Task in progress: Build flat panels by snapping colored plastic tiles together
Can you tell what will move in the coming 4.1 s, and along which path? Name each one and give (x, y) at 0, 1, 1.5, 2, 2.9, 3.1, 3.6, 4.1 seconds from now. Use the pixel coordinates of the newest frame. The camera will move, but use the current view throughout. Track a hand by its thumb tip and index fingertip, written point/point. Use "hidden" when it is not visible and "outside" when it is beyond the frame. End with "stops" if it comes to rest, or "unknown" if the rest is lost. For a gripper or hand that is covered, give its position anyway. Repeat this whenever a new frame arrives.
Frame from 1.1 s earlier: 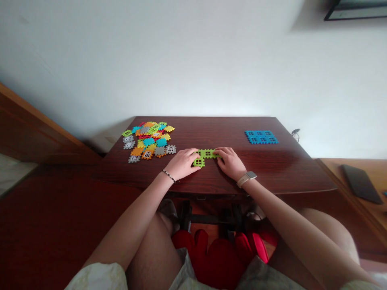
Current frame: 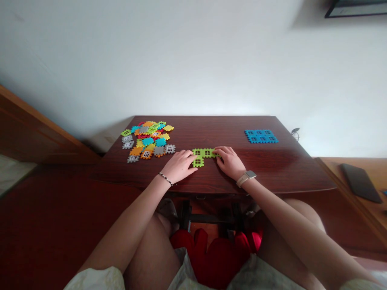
left hand: (196, 168)/(199, 160) (199, 166)/(201, 159) (201, 167)/(202, 160) (194, 158)/(197, 149) (203, 156)/(202, 148) (210, 156)/(206, 145) (216, 156)/(208, 145) (214, 154)/(208, 147)
right hand: (218, 157)/(211, 154) (218, 157)/(211, 154) (218, 157)/(211, 154) (218, 157)/(211, 153) (218, 157)/(210, 154) (218, 157)/(210, 154) (219, 157)/(212, 154) (203, 138)/(197, 135)

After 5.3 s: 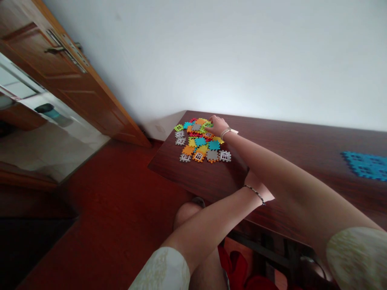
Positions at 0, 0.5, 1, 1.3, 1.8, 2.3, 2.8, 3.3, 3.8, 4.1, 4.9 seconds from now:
green window tile: (207, 126) (212, 124) (277, 164) (305, 182) (303, 186) (283, 160) (273, 156) (285, 170) (294, 186) (291, 186) (291, 188)
left hand: (278, 188)/(286, 174) (279, 177)/(284, 165) (278, 168)/(276, 165) (274, 166)/(279, 162) (283, 173)/(283, 169) (273, 162)/(269, 158) (269, 160)/(262, 155) (285, 170)/(273, 167) (298, 188)/(296, 178) (295, 188)/(291, 178) (286, 182)/(286, 170)
right hand: (206, 129)/(209, 122) (210, 128)/(209, 115) (280, 175)/(286, 147) (311, 193)/(316, 175) (307, 198)/(306, 177) (322, 193)/(331, 168) (317, 191)/(320, 170) (305, 194)/(311, 171) (296, 199)/(299, 178) (298, 197)/(296, 184) (293, 198)/(293, 180)

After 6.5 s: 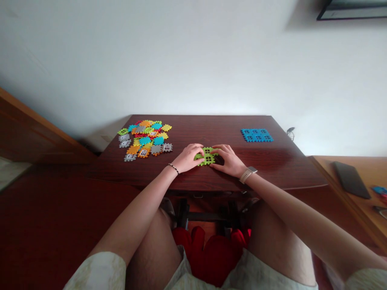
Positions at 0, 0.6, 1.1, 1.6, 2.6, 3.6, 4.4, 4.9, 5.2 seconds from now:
left hand: (203, 160)/(203, 158) (204, 160)/(203, 157) (204, 161)/(203, 156) (205, 161)/(204, 155) (205, 161)/(205, 154) (204, 162)/(206, 153) (204, 161)/(206, 151) stops
right hand: (210, 165)/(210, 155) (211, 165)/(211, 155) (211, 165)/(211, 156) (211, 164)/(210, 156) (222, 157)/(211, 157) (219, 159)/(210, 159) (215, 161)/(203, 157) stops

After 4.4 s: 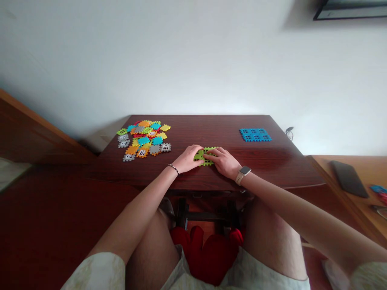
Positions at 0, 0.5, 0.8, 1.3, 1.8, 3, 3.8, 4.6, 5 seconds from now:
green tile panel: (203, 153) (203, 153) (203, 153) (202, 155) (201, 154) (202, 155) (202, 155) (204, 149) (205, 144)
green window tile: (207, 162) (207, 162) (207, 162) (207, 160) (207, 160) (206, 162) (206, 161) (206, 155) (206, 153)
left hand: (202, 161)/(204, 151) (203, 162)/(204, 151) (203, 162)/(204, 149) (201, 166)/(200, 144) (198, 167)/(200, 146) (193, 167)/(195, 147) (193, 166)/(195, 148) (197, 161)/(202, 138) (196, 158)/(198, 132)
right hand: (213, 160)/(201, 156) (213, 161)/(200, 158) (212, 161)/(200, 156) (206, 166)/(204, 150) (206, 165)/(202, 154) (208, 166)/(204, 150) (206, 165)/(202, 153) (222, 146)/(223, 132) (223, 145)/(223, 134)

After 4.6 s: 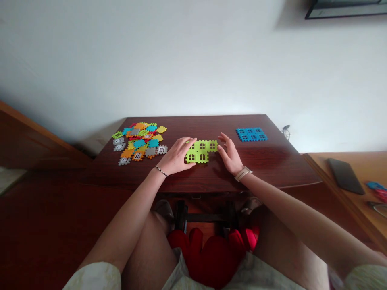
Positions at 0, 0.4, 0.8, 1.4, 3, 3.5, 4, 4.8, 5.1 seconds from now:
green tile panel: (201, 150) (202, 146) (202, 145) (199, 153) hidden (214, 150) (210, 153) (204, 158) (203, 155)
green window tile: (143, 132) (143, 132) (143, 132) (143, 132) (143, 132) (142, 133) (144, 127) (198, 142) (213, 154)
left hand: (194, 162)/(198, 139) (192, 160)/(193, 134) (194, 159)/(195, 133) (193, 165)/(195, 143) (204, 170)/(207, 167) unknown
right hand: (219, 147)/(220, 133) (220, 146)/(220, 135) (219, 147)/(219, 136) (218, 150)/(217, 139) (139, 135)/(144, 119) (140, 137)/(144, 122) (143, 132)/(144, 116) (201, 149)/(205, 126) (217, 161)/(222, 139)

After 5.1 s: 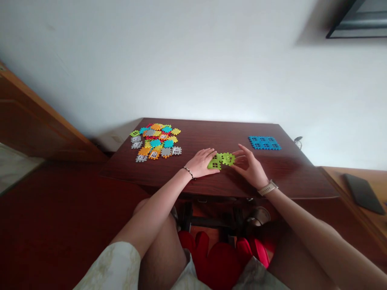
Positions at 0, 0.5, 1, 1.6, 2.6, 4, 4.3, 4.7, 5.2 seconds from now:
green window tile: (228, 159) (232, 158) (239, 156) (228, 163) stops
right hand: (232, 166)/(238, 145) (236, 165)/(242, 145) (237, 164)/(245, 147) (226, 167)/(227, 160) (229, 170)/(226, 168) (230, 171)/(222, 166) stops

